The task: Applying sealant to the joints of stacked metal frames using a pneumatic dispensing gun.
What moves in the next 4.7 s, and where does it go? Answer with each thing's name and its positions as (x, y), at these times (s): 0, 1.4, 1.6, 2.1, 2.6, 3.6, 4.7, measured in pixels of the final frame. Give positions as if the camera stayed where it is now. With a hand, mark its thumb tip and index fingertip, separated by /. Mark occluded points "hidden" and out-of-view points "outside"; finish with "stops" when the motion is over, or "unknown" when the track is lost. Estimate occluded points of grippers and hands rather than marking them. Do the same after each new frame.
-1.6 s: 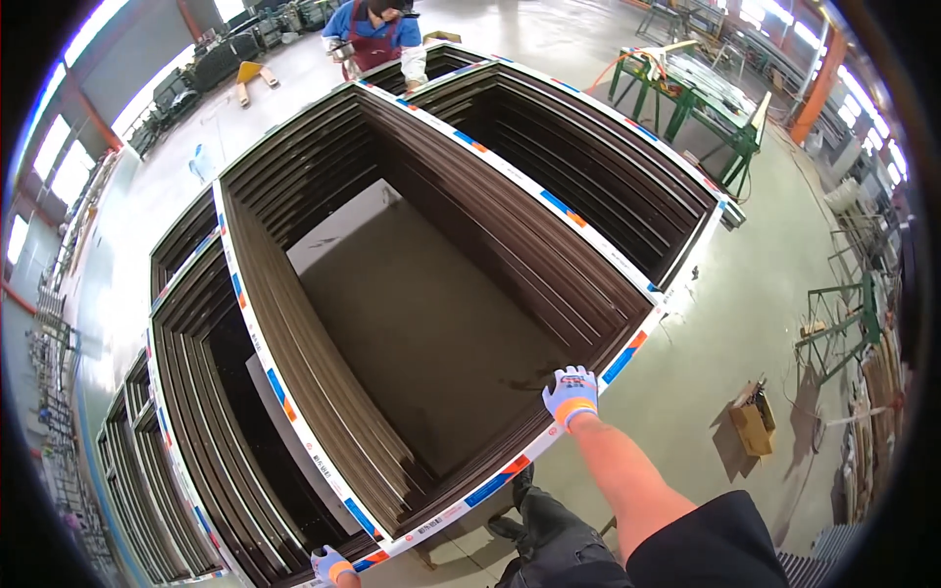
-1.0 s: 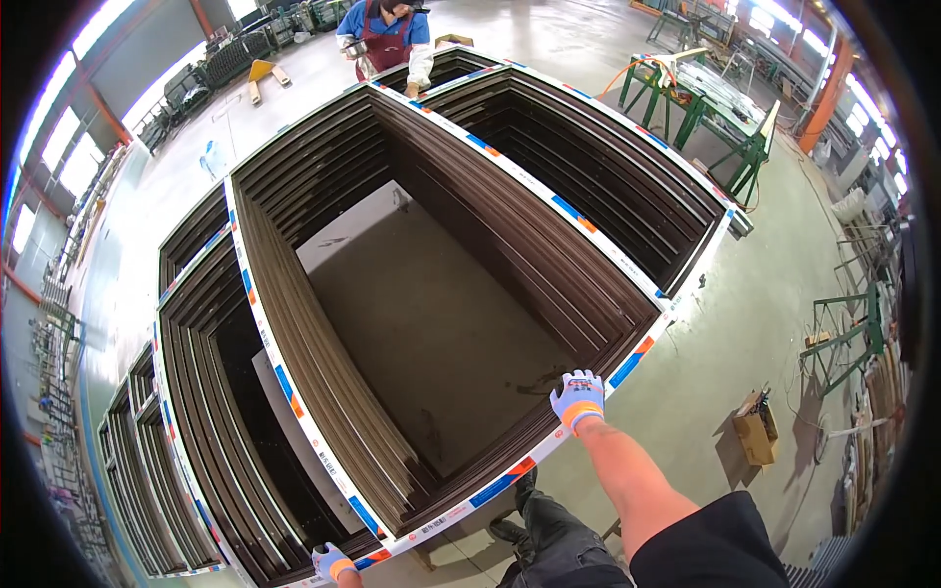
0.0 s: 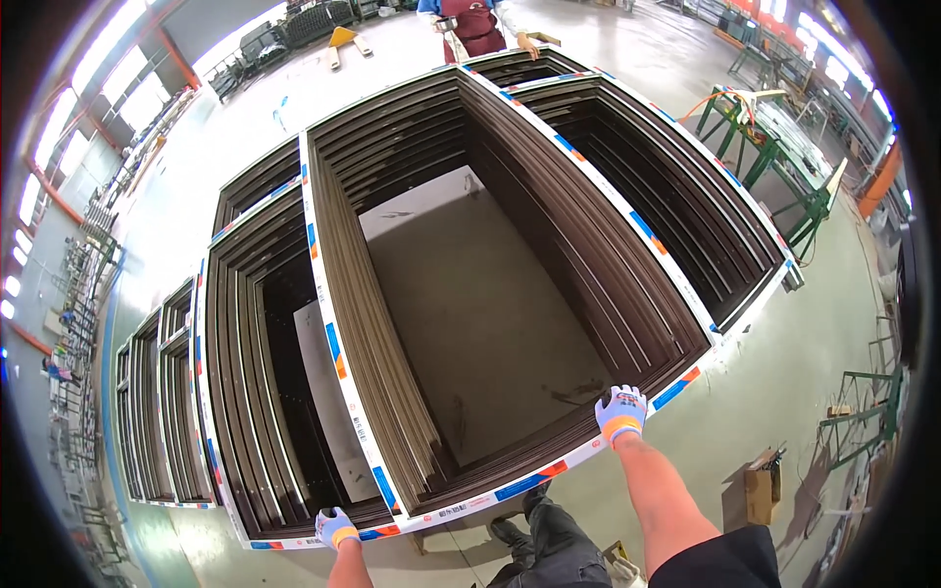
large brown metal window frame with white protective tape: (473, 272) (472, 271) (474, 270) (474, 271) (474, 272) (473, 273) (525, 274)

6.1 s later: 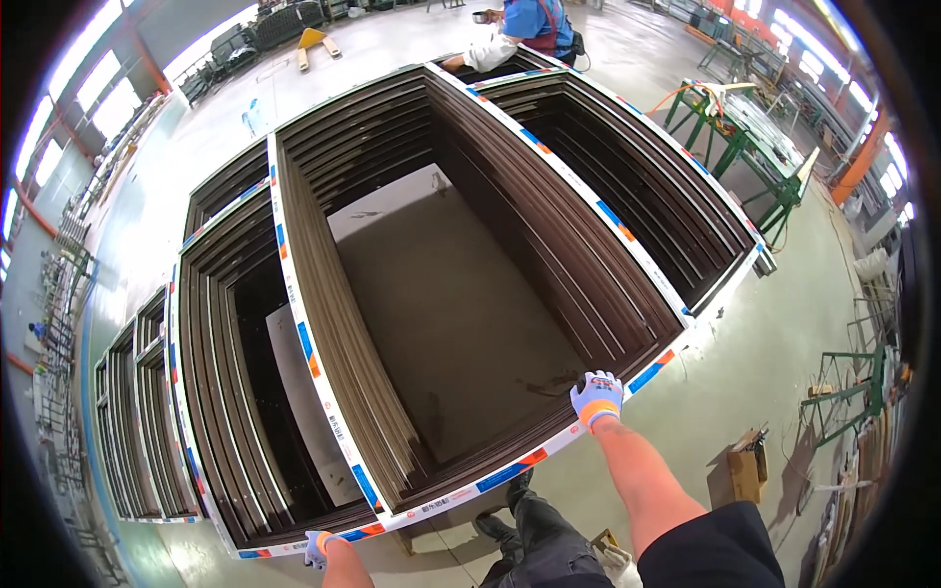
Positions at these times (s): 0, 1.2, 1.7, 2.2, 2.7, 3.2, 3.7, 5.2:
large brown metal window frame with white protective tape: (445, 268) (400, 295) (412, 294) (417, 291) (417, 293) (413, 295) (399, 296) (372, 312)
left hand: (311, 544)/(308, 568) (326, 520)/(334, 535) (333, 525)/(336, 531) (333, 525)/(334, 532) (321, 526)/(325, 533) (320, 528)/(324, 536) (344, 519)/(341, 529) (327, 520)/(333, 530)
right hand: (576, 389)/(588, 384) (593, 378)/(605, 376) (589, 379)/(600, 379) (586, 382)/(597, 381) (588, 381)/(597, 382) (586, 382)/(594, 382) (591, 377)/(604, 367) (597, 367)/(607, 357)

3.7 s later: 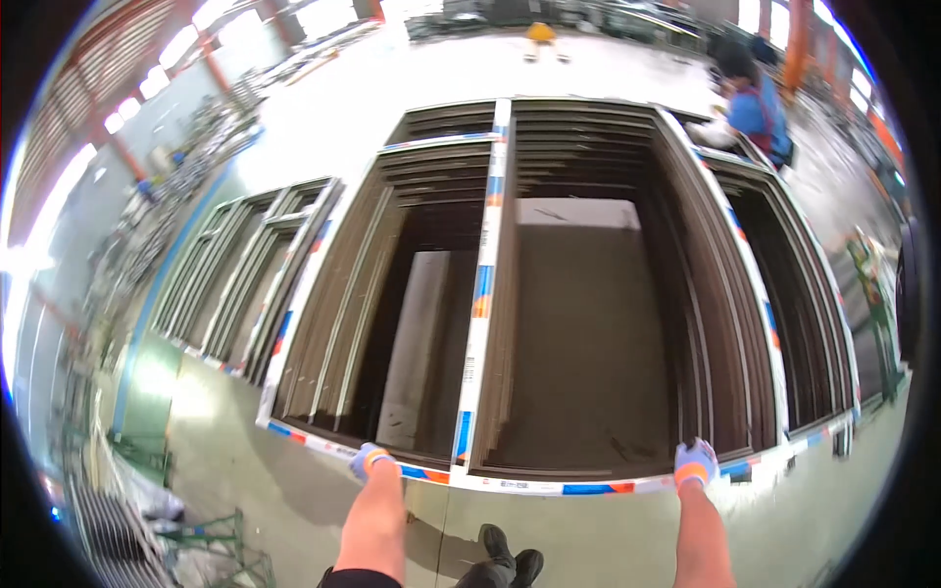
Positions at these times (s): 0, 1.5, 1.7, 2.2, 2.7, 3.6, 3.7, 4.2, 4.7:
large brown metal window frame with white protective tape: (570, 285) (547, 284) (552, 291) (568, 281) (558, 278) (568, 283) (574, 286) (574, 282) (541, 285)
left hand: (379, 453)/(367, 459) (369, 444)/(366, 456) (364, 445)/(357, 463) (357, 445)/(353, 463) (357, 450)/(346, 462) (340, 452)/(339, 462) (348, 452)/(344, 461) (346, 451)/(344, 456) (355, 445)/(343, 463)
right hand: (685, 446)/(697, 443) (692, 440)/(703, 437) (690, 440)/(699, 440) (684, 444)/(689, 451) (677, 441)/(684, 445) (671, 439)/(677, 443) (674, 442)/(681, 446) (674, 442)/(681, 445) (678, 436)/(690, 433)

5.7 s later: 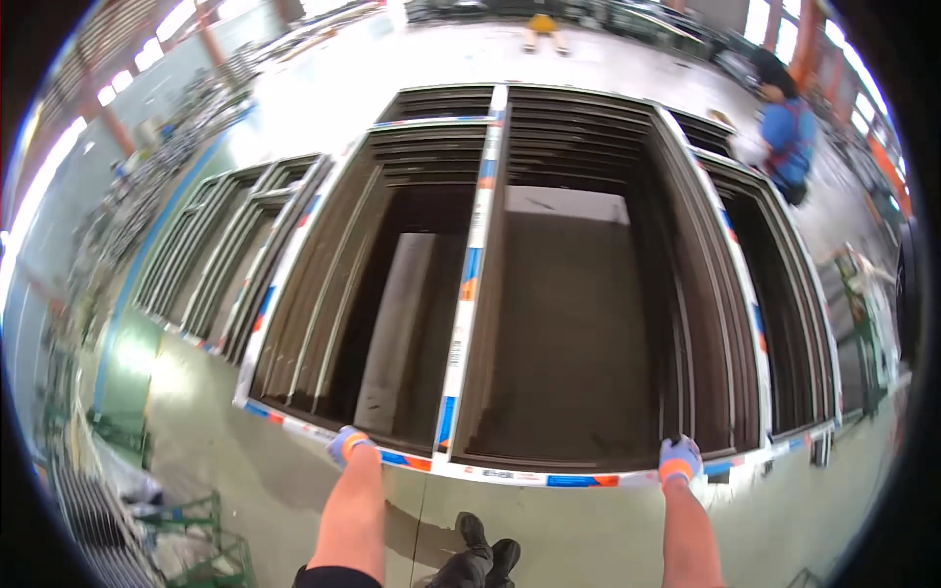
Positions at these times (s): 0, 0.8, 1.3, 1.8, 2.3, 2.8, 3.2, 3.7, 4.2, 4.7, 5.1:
large brown metal window frame with white protective tape: (560, 275) (578, 284) (582, 284) (563, 273) (585, 285) stops
left hand: (355, 431)/(345, 443) (341, 447)/(331, 444) (342, 443)/(338, 447) (321, 442)/(315, 441) (346, 441)/(340, 442) (333, 437)/(327, 442) stops
right hand: (669, 441)/(679, 441) (663, 443)/(668, 449) (664, 445)/(671, 450) (652, 436)/(660, 439) (663, 447)/(672, 450) stops

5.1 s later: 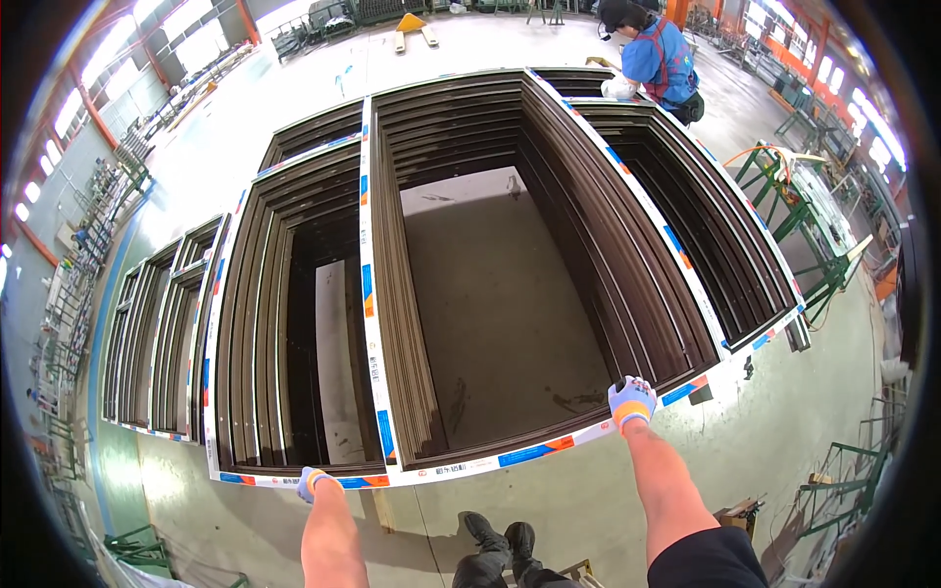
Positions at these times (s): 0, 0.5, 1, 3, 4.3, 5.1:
left hand: (309, 479)/(310, 486) (317, 478)/(316, 480) (310, 481)/(309, 486) (319, 483)/(315, 489) (309, 478)/(307, 486) (332, 471)/(323, 479)

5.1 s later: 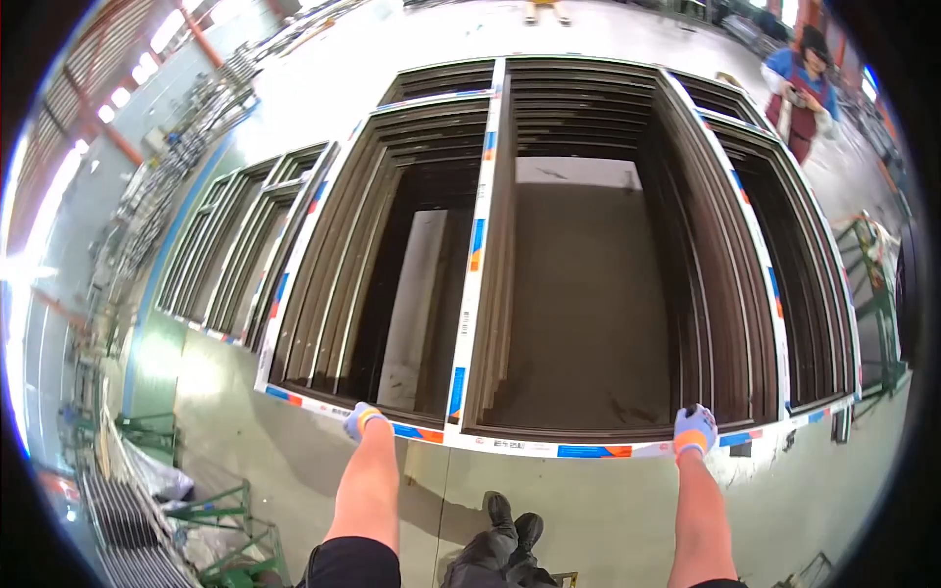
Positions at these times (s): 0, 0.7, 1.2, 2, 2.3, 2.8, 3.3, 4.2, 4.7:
large brown metal window frame with white protective tape: (566, 247) (550, 246) (555, 250) (558, 251) (561, 253) (559, 252) (554, 252) (560, 253) (585, 259)
left hand: (374, 415)/(362, 421) (354, 415)/(349, 424) (353, 411)/(352, 423) (357, 413)/(352, 424) (359, 413)/(355, 423) (355, 412)/(354, 424) (359, 415)/(352, 423) (353, 411)/(353, 426) (372, 421)/(366, 424)

